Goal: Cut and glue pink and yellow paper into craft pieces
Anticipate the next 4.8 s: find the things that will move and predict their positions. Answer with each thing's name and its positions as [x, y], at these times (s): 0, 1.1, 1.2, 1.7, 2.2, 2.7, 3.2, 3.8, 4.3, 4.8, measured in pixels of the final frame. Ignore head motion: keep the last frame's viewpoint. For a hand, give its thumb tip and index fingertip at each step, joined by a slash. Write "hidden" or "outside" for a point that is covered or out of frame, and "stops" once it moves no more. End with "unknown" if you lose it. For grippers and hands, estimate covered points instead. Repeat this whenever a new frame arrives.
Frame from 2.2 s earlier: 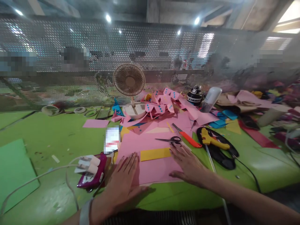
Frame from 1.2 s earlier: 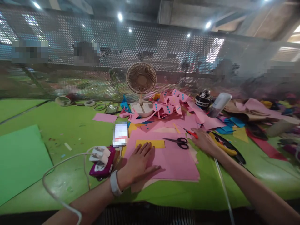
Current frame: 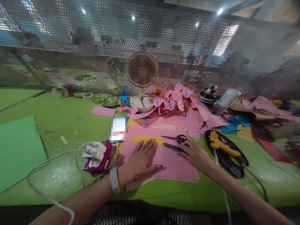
orange utility knife: [177, 149] [172, 148] [172, 148] [171, 150] [170, 151] [171, 148] [171, 147] [168, 146] [168, 147] [166, 148]
left hand: [160, 168]/[159, 145] [161, 169]/[159, 145] [161, 169]/[158, 145] [161, 170]/[158, 145] [161, 170]/[158, 145] [156, 167]/[152, 143] unknown
right hand: [179, 153]/[176, 145] [176, 153]/[173, 145] [176, 154]/[173, 146] [174, 154]/[171, 146] [173, 155]/[170, 147] [176, 152]/[173, 145] [174, 151]/[171, 144] [171, 150]/[168, 142] [172, 151]/[168, 143] [169, 151]/[166, 144]

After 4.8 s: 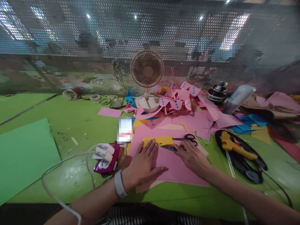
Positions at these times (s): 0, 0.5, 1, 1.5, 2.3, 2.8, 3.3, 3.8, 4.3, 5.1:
orange utility knife: [174, 149] [177, 150] [176, 151] [173, 152] [175, 150] [173, 150] [171, 151] [170, 151] [167, 151] [165, 152]
right hand: [177, 152]/[174, 145] [178, 153]/[176, 146] [177, 154]/[175, 147] [175, 155]/[173, 149] [176, 152]/[173, 146] [175, 152]/[172, 148] [174, 154]/[170, 149] [172, 154]/[170, 150] [172, 154]/[168, 151] [169, 155]/[165, 151]

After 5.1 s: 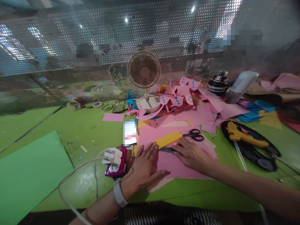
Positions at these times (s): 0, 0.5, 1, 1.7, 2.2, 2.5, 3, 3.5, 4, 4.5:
orange utility knife: [171, 150] [172, 153] [194, 151] [204, 134] [217, 143] [217, 143] [217, 143] [217, 143] [197, 132] [211, 132]
thin yellow paper strip: hidden hidden hidden hidden hidden [173, 132] [181, 117] [172, 139] [169, 137] [161, 139]
right hand: [176, 152]/[171, 149] [176, 153]/[172, 151] [196, 150]/[190, 145] [199, 134]/[198, 132] [180, 145]/[182, 145] [182, 139]/[184, 141] [187, 123]/[189, 125] [179, 149]/[180, 149] [194, 136]/[196, 132] [203, 125]/[199, 122]

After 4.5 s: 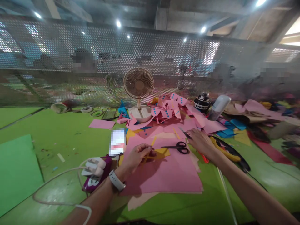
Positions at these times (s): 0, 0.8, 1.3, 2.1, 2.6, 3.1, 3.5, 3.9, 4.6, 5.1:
black scissors: [177, 147] [176, 146] [165, 153] [166, 158] stops
thin yellow paper strip: [150, 151] [145, 147] [141, 162] [140, 163] [140, 164] [140, 164] [140, 165] [139, 167] stops
right hand: [189, 139]/[186, 136] [180, 151]/[179, 149] [166, 155]/[170, 160] [166, 164]/[171, 166] stops

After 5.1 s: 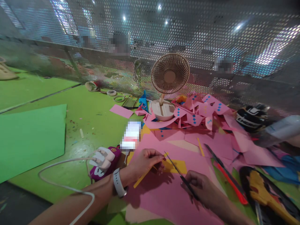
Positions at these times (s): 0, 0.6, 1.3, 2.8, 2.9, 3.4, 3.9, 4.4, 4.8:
thin yellow paper strip: [146, 173] [147, 171] [147, 172] [148, 169] [148, 168] [148, 171] [148, 171] [160, 159] [160, 159]

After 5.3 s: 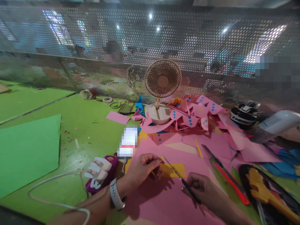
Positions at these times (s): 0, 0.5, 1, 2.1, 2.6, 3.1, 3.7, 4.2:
thin yellow paper strip: [158, 165] [159, 165] [159, 165] [162, 161] [162, 159] [161, 158] [163, 159] [163, 159]

